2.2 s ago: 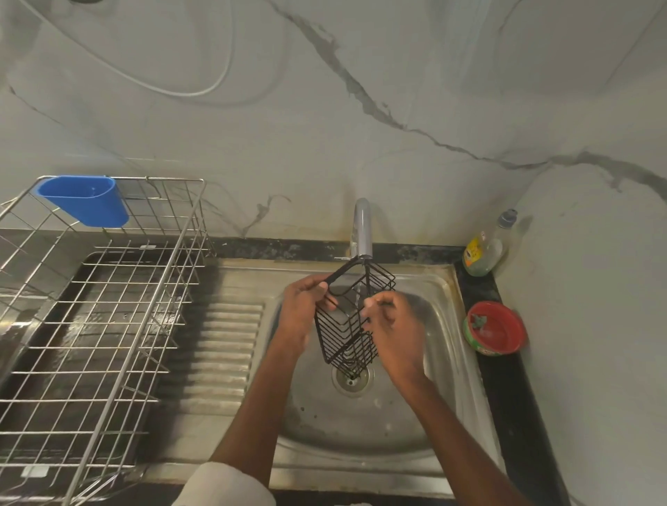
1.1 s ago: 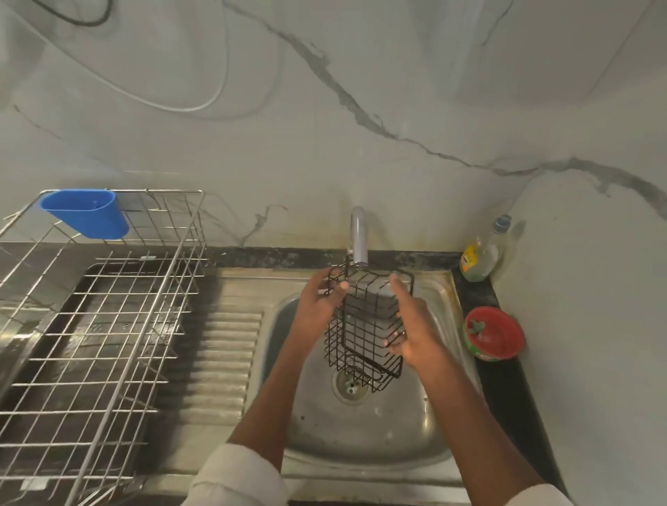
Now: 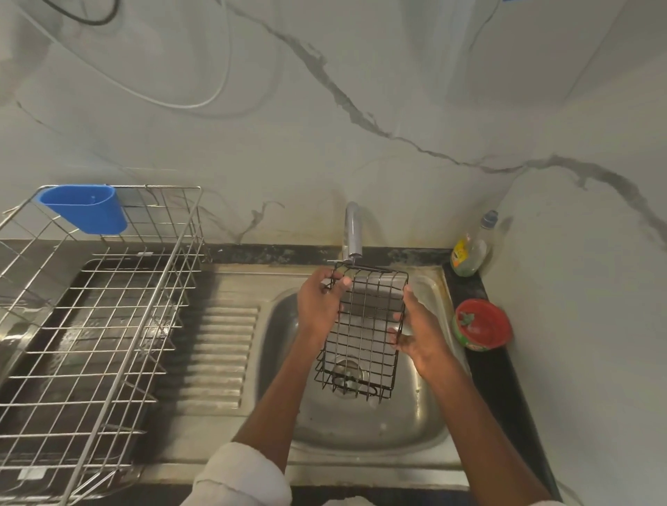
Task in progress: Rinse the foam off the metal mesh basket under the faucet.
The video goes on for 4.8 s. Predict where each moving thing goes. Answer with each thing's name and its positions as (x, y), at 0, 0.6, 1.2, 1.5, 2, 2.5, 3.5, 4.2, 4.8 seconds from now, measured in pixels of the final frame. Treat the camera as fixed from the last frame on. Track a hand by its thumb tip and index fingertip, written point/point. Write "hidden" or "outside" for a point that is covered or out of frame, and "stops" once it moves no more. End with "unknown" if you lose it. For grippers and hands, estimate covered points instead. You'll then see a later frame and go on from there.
black wire mesh basket: (362, 330) (348, 329) (354, 306) (361, 318) (371, 324) (350, 314) (388, 309) (370, 311) (353, 311)
left hand: (347, 278)/(341, 277) (318, 273)/(320, 270) (372, 278)/(347, 262) (359, 297)/(347, 265) (354, 295)/(354, 266) (322, 291)/(326, 274) (348, 277)/(357, 263) (342, 271)/(350, 263) (322, 307)/(321, 273)
right hand: (405, 286)/(396, 297) (375, 290)/(376, 296) (357, 301)/(355, 310) (342, 320)/(343, 323) (403, 302)/(397, 293) (384, 314)/(380, 314) (382, 326)/(392, 322) (382, 322)/(390, 319) (384, 317)/(385, 309)

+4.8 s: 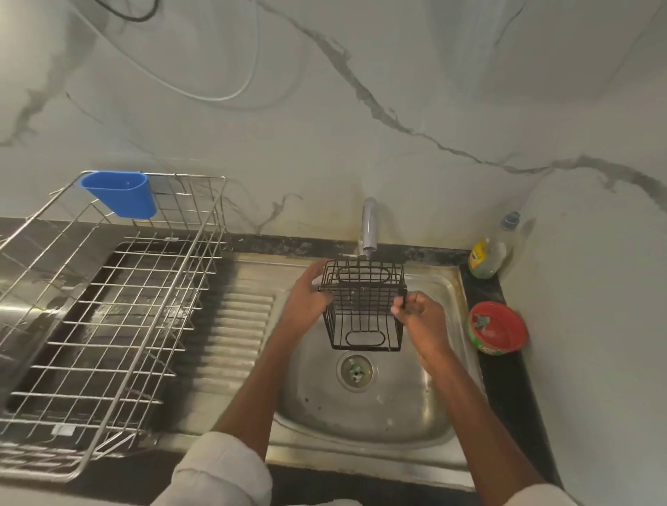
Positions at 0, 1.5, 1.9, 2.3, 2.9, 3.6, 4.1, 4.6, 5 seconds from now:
black wire mesh basket: (363, 304) (317, 311) (309, 332) (334, 317) (329, 311) (337, 324) (347, 322) (354, 322) (366, 323)
left hand: (332, 298)/(333, 265) (310, 304)/(276, 302) (282, 312)/(258, 304) (322, 314)/(286, 308) (345, 306)/(294, 327) (303, 288)/(322, 303) (309, 286)/(318, 303) (322, 292)/(327, 307) (336, 292)/(340, 308)
right hand: (393, 311)/(394, 304) (348, 281)/(345, 262) (351, 314)/(338, 312) (359, 281)/(351, 272) (366, 319)/(348, 336) (364, 299)/(364, 309) (369, 286)/(360, 297) (389, 280)/(377, 292) (399, 269)/(390, 287)

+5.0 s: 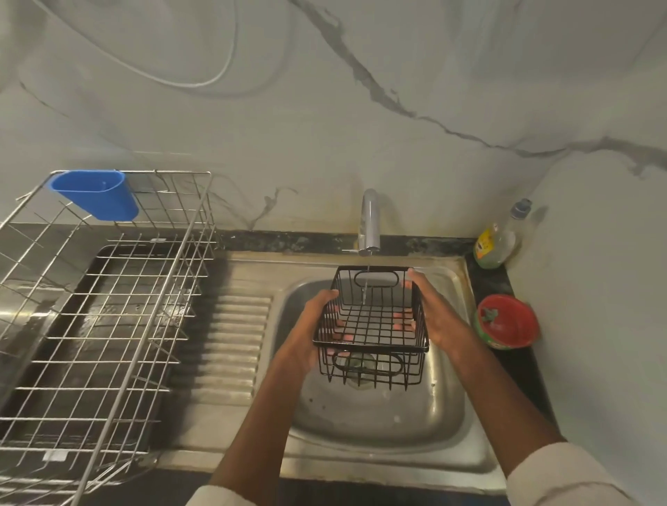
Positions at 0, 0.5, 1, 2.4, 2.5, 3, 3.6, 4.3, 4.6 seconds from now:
black wire mesh basket: (372, 326) (354, 330) (396, 317) (336, 302) (335, 301) (332, 298) (357, 311) (371, 308) (399, 304)
left hand: (340, 295)/(344, 311) (331, 306)/(330, 311) (367, 292)/(373, 277) (319, 324)/(299, 284) (326, 327)/(297, 289) (335, 321)/(298, 292) (335, 324)/(324, 283) (337, 291)/(346, 259) (363, 281)/(377, 254)
right hand: (407, 268)/(396, 285) (386, 273)/(389, 272) (412, 325)/(437, 278) (369, 296)/(344, 252) (356, 282)/(336, 252) (353, 266)/(354, 260) (388, 302)/(388, 290) (406, 314)/(410, 261) (426, 316)/(445, 266)

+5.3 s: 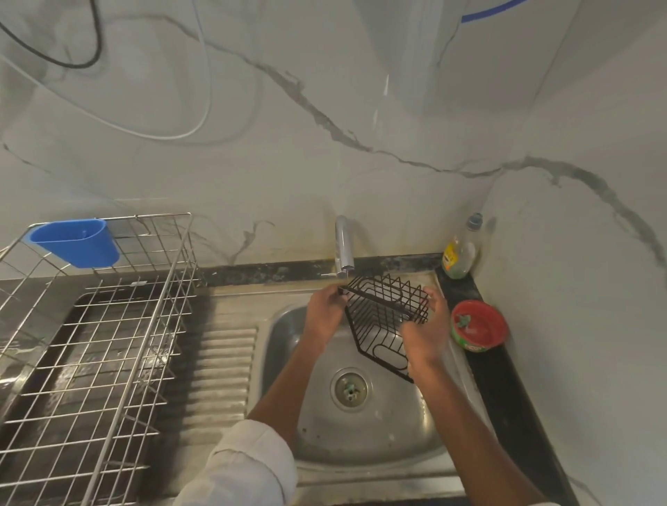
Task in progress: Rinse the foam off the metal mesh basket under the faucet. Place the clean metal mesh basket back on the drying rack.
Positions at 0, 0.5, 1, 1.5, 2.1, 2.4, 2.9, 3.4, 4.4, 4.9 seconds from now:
black wire mesh basket: (384, 323) (337, 314) (310, 320) (363, 347) (352, 348) (336, 345) (374, 332) (355, 323) (371, 338) (372, 365)
left hand: (343, 300)/(348, 289) (297, 316)/(304, 288) (279, 352)/(276, 315) (340, 332)/(346, 341) (324, 346)/(314, 323) (316, 351)/(305, 317) (356, 343)/(349, 296) (332, 339)/(326, 295) (318, 256)/(327, 268) (340, 322)/(333, 302)
right hand: (407, 333)/(427, 287) (368, 316)/(371, 276) (342, 315)/(338, 278) (397, 359)/(387, 317) (395, 321)/(391, 321) (342, 344)/(354, 306) (389, 357)/(404, 308) (376, 350)/(380, 301) (381, 373)/(396, 328) (393, 379)/(385, 323)

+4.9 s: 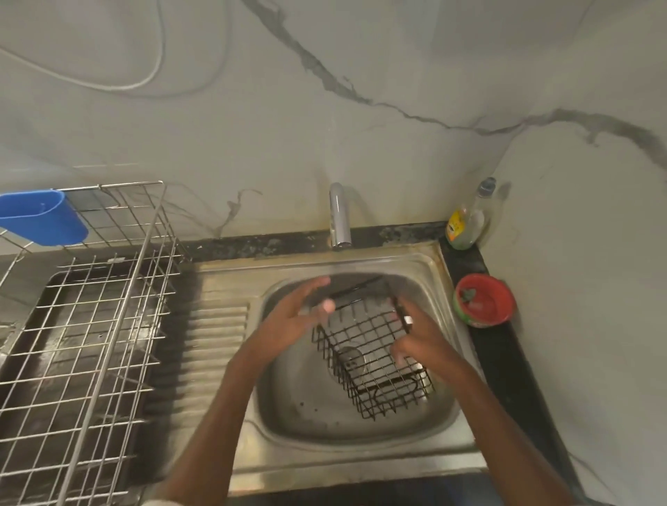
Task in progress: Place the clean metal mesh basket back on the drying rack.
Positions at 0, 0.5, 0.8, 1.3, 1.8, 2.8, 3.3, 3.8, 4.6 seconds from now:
black wire mesh basket: (372, 349) (341, 342) (347, 353) (356, 341) (339, 357) (346, 371) (323, 420) outside (44, 360)
left hand: (337, 308)/(329, 282) (311, 347)/(289, 305) (301, 344)/(295, 336) (294, 316)/(294, 306) (286, 328)/(289, 321) (275, 416)/(284, 402) (302, 405)/(294, 365) outside outside/(21, 333)
right hand: (395, 364)/(386, 304) (364, 318)/(376, 273) (392, 318)/(395, 315) (420, 322)/(429, 305) (400, 332)/(414, 314) (369, 400)/(393, 366) (360, 389)/(367, 372) outside/(66, 261) (30, 335)/(77, 333)

